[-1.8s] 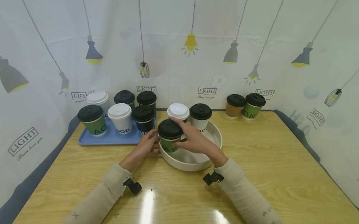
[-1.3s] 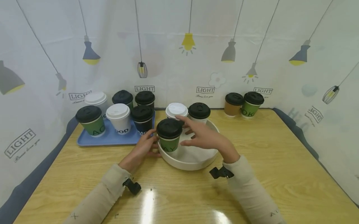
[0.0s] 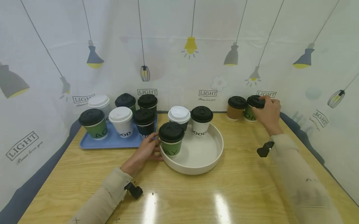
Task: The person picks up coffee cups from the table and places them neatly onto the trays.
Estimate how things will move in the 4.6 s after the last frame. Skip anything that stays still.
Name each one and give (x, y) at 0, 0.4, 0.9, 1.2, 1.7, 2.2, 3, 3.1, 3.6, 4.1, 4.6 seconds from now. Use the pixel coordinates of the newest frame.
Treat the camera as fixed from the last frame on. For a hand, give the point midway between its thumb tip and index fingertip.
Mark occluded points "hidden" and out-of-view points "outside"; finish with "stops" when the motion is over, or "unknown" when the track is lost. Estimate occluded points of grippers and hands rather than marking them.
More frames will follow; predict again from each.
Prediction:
green paper cup with black lid: (254, 108) (253, 108) (254, 109) (256, 113) (255, 122) (248, 127) (231, 121) (229, 121) (208, 133) (211, 134) (213, 136)
right hand: (253, 103) (251, 101) (251, 102) (253, 106) (252, 114) (244, 119) (227, 115) (225, 116) (205, 128) (208, 129) (212, 130)

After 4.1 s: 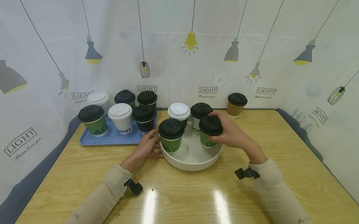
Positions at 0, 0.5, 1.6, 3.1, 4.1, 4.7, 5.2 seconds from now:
brown paper cup with black lid: (236, 105) (236, 105) (236, 105) (235, 105) (242, 121) (243, 134) (241, 143)
right hand: (208, 126) (211, 127) (215, 126) (233, 99) (240, 115) (238, 129) (236, 137)

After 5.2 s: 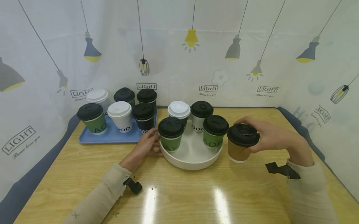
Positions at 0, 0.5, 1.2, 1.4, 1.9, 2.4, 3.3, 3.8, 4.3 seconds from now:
green paper cup with black lid: (171, 133) (171, 133) (171, 133) (171, 133) (171, 133) (171, 133) (171, 133) (175, 122) (176, 117)
green paper cup with black lid: (215, 131) (215, 131) (215, 131) (215, 131) (215, 131) (215, 131) (215, 131) (217, 121) (215, 116)
brown paper cup with black lid: (241, 142) (217, 144) (197, 143) (196, 144) (195, 145) (195, 145) (195, 145) (197, 133) (197, 126)
round white tray: (191, 144) (191, 144) (191, 144) (191, 144) (191, 144) (191, 144) (192, 144) (194, 132) hidden
right hand: (236, 136) (216, 139) (197, 139) (195, 140) (194, 138) (229, 124) (218, 138) (221, 130) unknown

